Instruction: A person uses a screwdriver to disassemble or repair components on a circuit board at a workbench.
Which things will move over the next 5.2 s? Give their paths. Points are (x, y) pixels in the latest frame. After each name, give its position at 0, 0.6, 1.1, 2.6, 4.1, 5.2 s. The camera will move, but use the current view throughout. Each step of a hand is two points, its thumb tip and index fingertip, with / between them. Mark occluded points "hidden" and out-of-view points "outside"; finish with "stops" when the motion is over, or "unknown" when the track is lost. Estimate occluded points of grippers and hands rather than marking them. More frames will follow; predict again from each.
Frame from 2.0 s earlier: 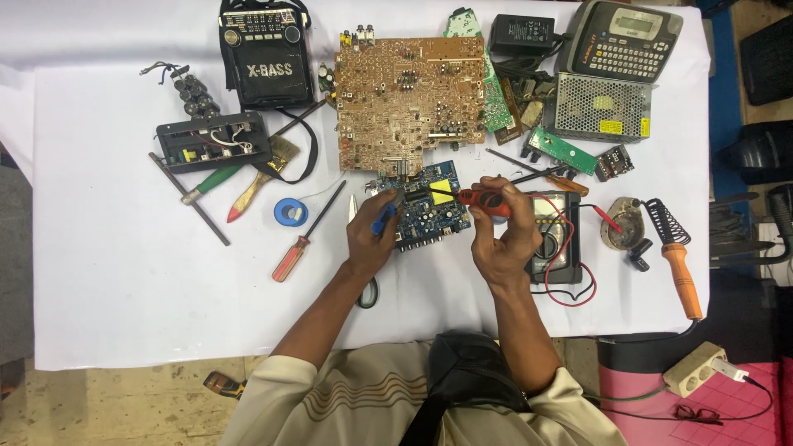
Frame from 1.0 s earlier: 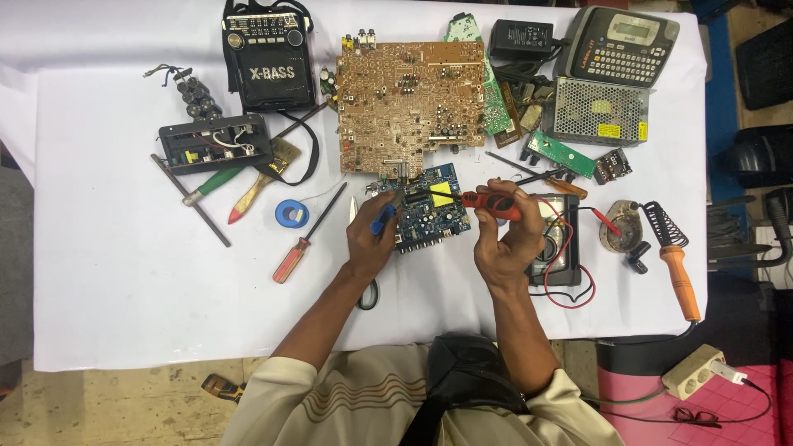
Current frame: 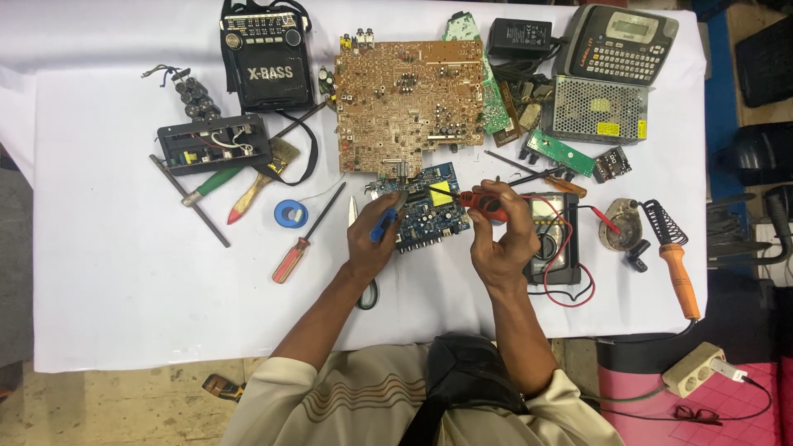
red-handled screwdriver with black shaft: (472, 199) (479, 202) (477, 206) (464, 215) (470, 215) (475, 217)
blue-handled screwdriver: (385, 221) (384, 216) (388, 216) (391, 223) (400, 227) (401, 227)
left hand: (400, 213)/(395, 198) (399, 211)/(390, 199) (402, 212)/(395, 201) (408, 218)/(400, 207) (417, 225)/(409, 214) (415, 225)/(409, 211)

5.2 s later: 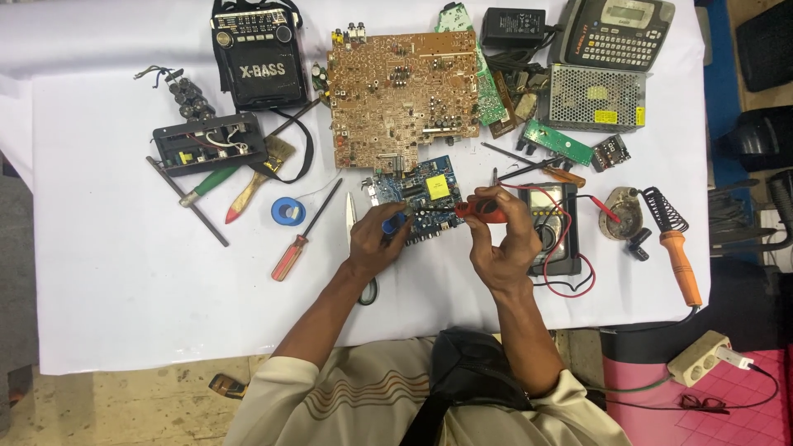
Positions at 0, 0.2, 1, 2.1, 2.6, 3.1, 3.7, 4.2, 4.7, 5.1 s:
red-handled screwdriver with black shaft: (468, 209) (469, 207) (456, 209) (461, 208) (462, 206) (472, 205) (466, 194) (458, 192) (461, 188) (466, 188)
blue-handled screwdriver: (396, 222) (392, 224) (381, 213) (382, 214) (391, 220) (389, 220) (374, 209) (372, 206) (376, 210) (375, 212)
left hand: (411, 219)/(404, 206) (409, 219)/(402, 205) (397, 208)/(388, 197) (399, 210)/(391, 198) (404, 213)/(400, 201) (404, 214)/(398, 201) (393, 205)/(385, 192) stops
right hand: (471, 214)/(502, 194) (474, 214)/(505, 196) (457, 215)/(486, 196) (465, 215)/(497, 198) (466, 213)/(496, 198) (475, 211)/(506, 197) (469, 203)/(499, 187) (462, 200)/(493, 182) (466, 193)/(496, 171) (470, 194)/(500, 176)

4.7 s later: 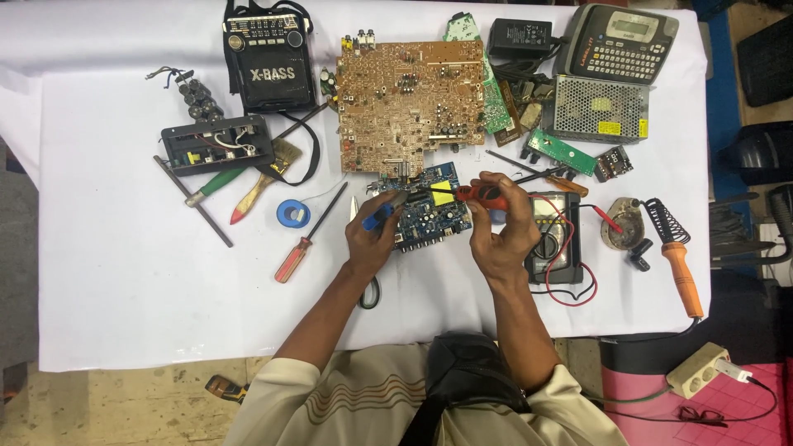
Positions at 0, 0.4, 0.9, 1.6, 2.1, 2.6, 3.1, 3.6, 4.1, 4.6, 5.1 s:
red-handled screwdriver with black shaft: (468, 193) (474, 194) (477, 198) (470, 194) (472, 195) (480, 195) (477, 191) (480, 195) (479, 201) (479, 210) (481, 209)
left hand: (399, 209)/(392, 195) (398, 210)/(390, 197) (400, 209)/(391, 196) (398, 208)/(391, 194) (404, 205)/(399, 188) (397, 202)/(391, 188) (397, 206)/(390, 192) (395, 206)/(389, 192) (397, 210)/(389, 200) (404, 212)/(397, 202) (412, 220)/(407, 207)
right hand: (473, 198)/(504, 178) (478, 200)/(508, 183) (480, 204)/(511, 188) (475, 202)/(507, 186) (478, 201)/(513, 181) (487, 201)/(520, 185) (482, 200)/(514, 183) (485, 202)/(517, 187) (481, 206)/(512, 188) (482, 215)/(512, 199) (488, 215)/(522, 199)

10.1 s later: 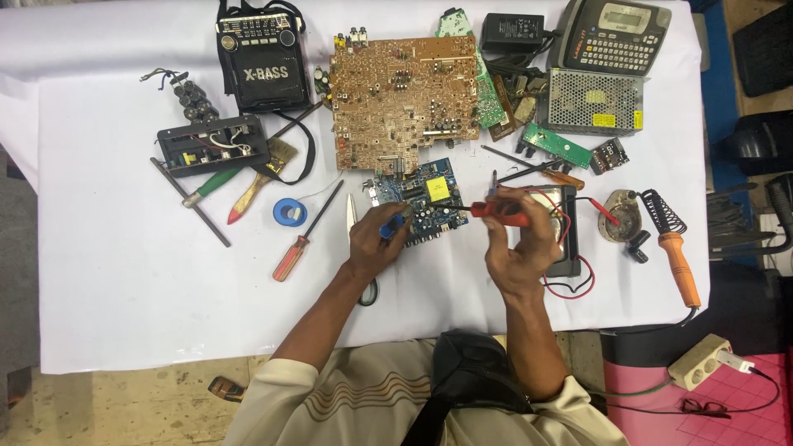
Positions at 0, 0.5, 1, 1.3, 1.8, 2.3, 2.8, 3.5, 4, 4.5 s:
red-handled screwdriver with black shaft: (483, 209) (483, 207) (493, 205) (488, 205) (488, 208) (476, 206) (476, 205) (462, 205) stops
right hand: (489, 215)/(526, 195) (487, 213)/(523, 192) (500, 210)/(535, 190) (494, 213)/(528, 191) (493, 214)/(527, 194) (478, 211)/(509, 193) (480, 213)/(514, 196) (467, 211)/(496, 193) stops

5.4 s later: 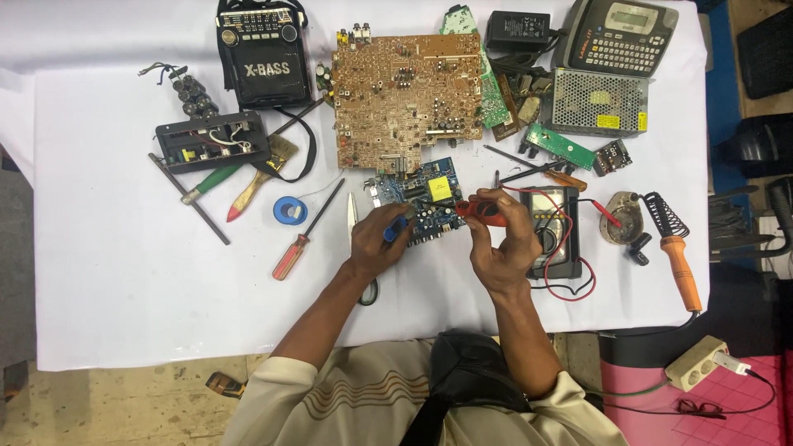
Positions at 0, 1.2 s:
left hand: (414, 223)/(408, 209) (405, 214)/(393, 201)

